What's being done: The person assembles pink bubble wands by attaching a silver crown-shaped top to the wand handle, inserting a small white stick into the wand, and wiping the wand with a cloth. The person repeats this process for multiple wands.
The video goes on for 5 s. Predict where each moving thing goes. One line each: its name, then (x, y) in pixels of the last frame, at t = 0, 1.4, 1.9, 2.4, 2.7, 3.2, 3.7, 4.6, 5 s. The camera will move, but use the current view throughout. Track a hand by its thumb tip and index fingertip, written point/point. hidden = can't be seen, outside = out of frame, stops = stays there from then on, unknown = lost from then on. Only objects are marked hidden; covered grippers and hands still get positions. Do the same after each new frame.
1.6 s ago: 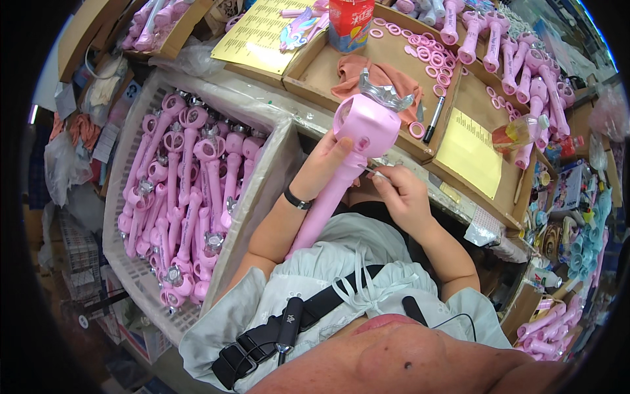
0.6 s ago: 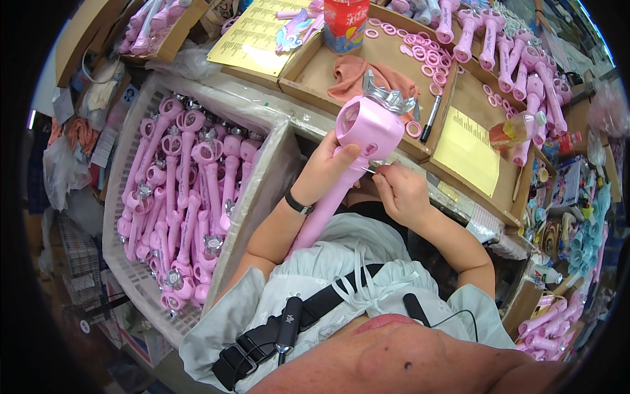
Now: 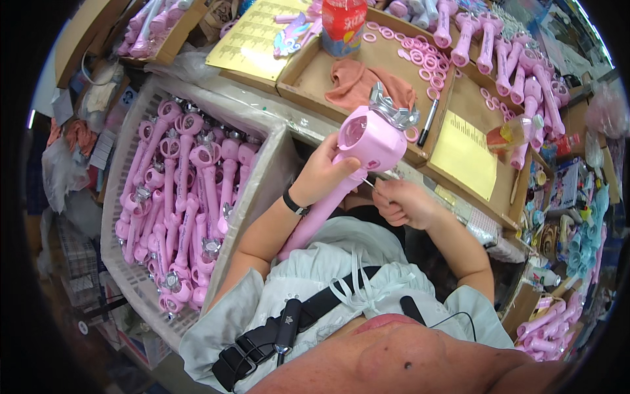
pink bubble wand with silver crown: (352, 177) (345, 144) (343, 144) (340, 146) (344, 150) (343, 154) (322, 136) (376, 215) (372, 214)
thin silver metal tool: (376, 187) (376, 209) (377, 208) (379, 211) (390, 201) (387, 201) hidden hidden hidden
left hand: (349, 153)/(354, 128) (357, 150)/(349, 120) (346, 140)/(341, 111) (319, 129)/(337, 109) (300, 103)/(300, 85) (311, 109)/(298, 93) (340, 132)/(293, 87) (360, 258)/(370, 169) (356, 259)/(369, 169)
right hand: (376, 184)/(385, 200) (345, 218)/(369, 208) (346, 221)/(369, 209) (350, 224)/(372, 212) (365, 234)/(382, 212) (372, 234)/(381, 214) (419, 178)/(411, 181) (402, 226)/(392, 206) (467, 190)/(447, 145)

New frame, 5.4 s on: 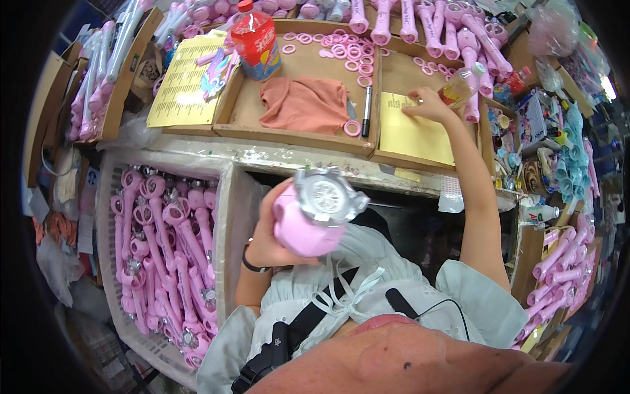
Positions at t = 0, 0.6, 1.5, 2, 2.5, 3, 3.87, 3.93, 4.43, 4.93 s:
pink bubble wand with silver crown: (312, 222) (239, 210) (244, 202) (243, 202) (243, 202) (244, 201) (245, 203) (244, 203) (245, 205) (220, 220)
clear sticker label with black text: hidden hidden hidden hidden hidden hidden hidden hidden (392, 101) (407, 88)
left hand: (316, 271)/(285, 182) (257, 238)/(205, 178) (258, 225)/(208, 169) (255, 221)/(206, 167) (252, 220)/(206, 167) (252, 219)/(207, 169) (252, 213)/(206, 168) (252, 213)/(207, 169) (251, 210)/(207, 169) (185, 233)/(187, 177)
right hand: (405, 109)/(411, 95) (399, 101)/(403, 96) (397, 98)/(399, 89) (395, 98)/(395, 92) (392, 101)/(394, 89) (395, 98)/(392, 89) (395, 98)/(397, 96) (396, 98)/(398, 95) (395, 98)/(399, 94) (416, 81)/(416, 81)

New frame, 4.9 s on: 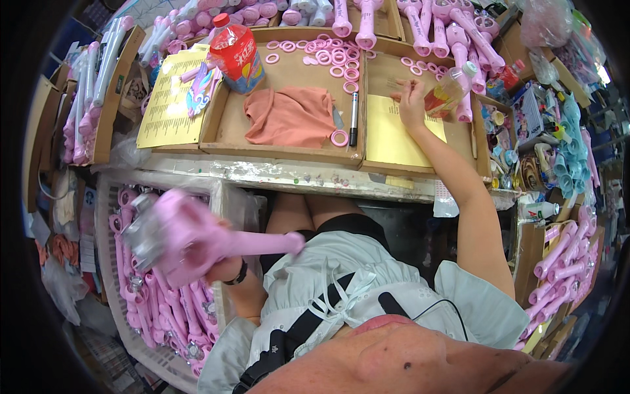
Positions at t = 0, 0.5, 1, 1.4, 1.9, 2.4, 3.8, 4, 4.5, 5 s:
pink bubble wand with silver crown: (212, 241) (232, 208) (219, 242) (221, 240) (223, 237) (225, 235) (259, 123) (244, 138) (219, 183) (237, 161)
clear sticker label with black text: (396, 91) (369, 123) (311, 193) (305, 199) (304, 198) (306, 196) (304, 157) (301, 166) (292, 199) (295, 185)
left hand: (179, 255)/(176, 201) (198, 234)/(211, 192) (223, 261)/(213, 207) (219, 264)/(211, 206) unknown
right hand: (404, 82)/(405, 82) (425, 70)/(431, 66) (328, 185)/(338, 178) (321, 191)/(330, 184) (321, 190)/(329, 183) (320, 189)/(330, 182) (303, 201)/(314, 175) (301, 205)/(313, 180) (305, 252)/(295, 233) (304, 219)/(311, 193)

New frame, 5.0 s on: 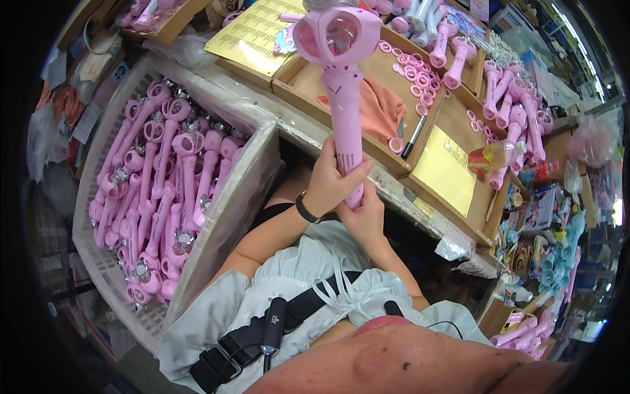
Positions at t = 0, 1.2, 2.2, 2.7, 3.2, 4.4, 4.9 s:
pink bubble wand with silver crown: (345, 108) (331, 141) (485, 68) stops
pink bubble wand with silver crown: hidden hidden hidden hidden hidden (136, 149) (302, 58)
clear sticker label with black text: (346, 163) (340, 194) hidden hidden hidden hidden hidden
left hand: (365, 162)/(354, 137) (340, 150)/(341, 125) (304, 169)/(311, 165) (317, 170)/(319, 167) (174, 184)/(162, 175) (146, 158)/(129, 145) (300, 191)/(315, 199)
right hand: (335, 197)/(352, 177) (330, 228)/(337, 212) (468, 80)/(471, 86) (474, 75)/(483, 78) (404, 165)/(404, 157) (400, 303)/(381, 299) (394, 271)/(375, 258)

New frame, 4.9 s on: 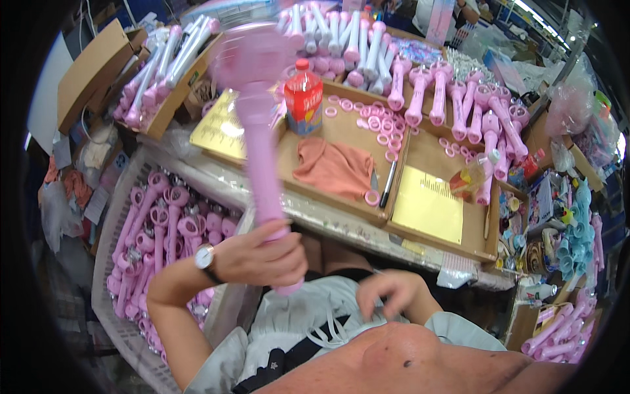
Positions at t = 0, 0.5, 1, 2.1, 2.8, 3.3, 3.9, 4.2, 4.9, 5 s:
pink bubble wand with silver crown: (260, 148) (447, 248) (450, 307) (315, 214) (317, 205) (304, 212) (313, 217) (314, 218) (301, 216) (292, 213)
left hand: (283, 259)/(294, 263) (309, 305)/(331, 299) (258, 349)/(280, 352) (332, 231)/(327, 212) (324, 214)/(326, 199) (305, 211)/(303, 190) (278, 190)/(274, 168) (292, 189)/(273, 170) (264, 198)/(273, 175) (245, 204)/(277, 180)
right hand: (382, 312)/(363, 304) (401, 291)/(407, 271) (410, 326)/(407, 321) (313, 255)/(325, 223) (324, 268)/(338, 246) (325, 272)/(336, 249) (333, 285)/(334, 261) (333, 285)/(332, 266) (324, 285)/(327, 255) (316, 287)/(319, 258)

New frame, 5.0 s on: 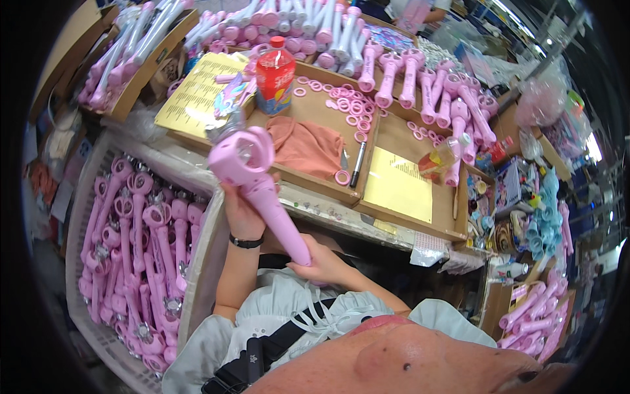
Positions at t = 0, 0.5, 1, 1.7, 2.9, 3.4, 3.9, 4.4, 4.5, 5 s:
pink bubble wand with silver crown: (263, 194) (212, 219) (242, 216) (273, 217) (278, 215) stops
thin silver metal tool: hidden hidden hidden (372, 204) (326, 212) (313, 212) (325, 212) (326, 215) (327, 214) (317, 214)
left hand: (215, 185)/(247, 160) (173, 205)/(212, 177) (208, 184)/(250, 180) (251, 172)/(287, 171) (259, 180)/(289, 186) (261, 186)/(283, 183) (262, 188)/(281, 182) (264, 190)/(282, 180) stops
right hand: (291, 272)/(291, 241) (395, 193)/(399, 192) (382, 201)/(388, 211) (377, 209)/(380, 200) (321, 216)/(322, 206) (319, 218)/(321, 208) (319, 217)/(322, 207) (320, 219)/(324, 209) (320, 218)/(324, 208) (320, 221)/(323, 215)

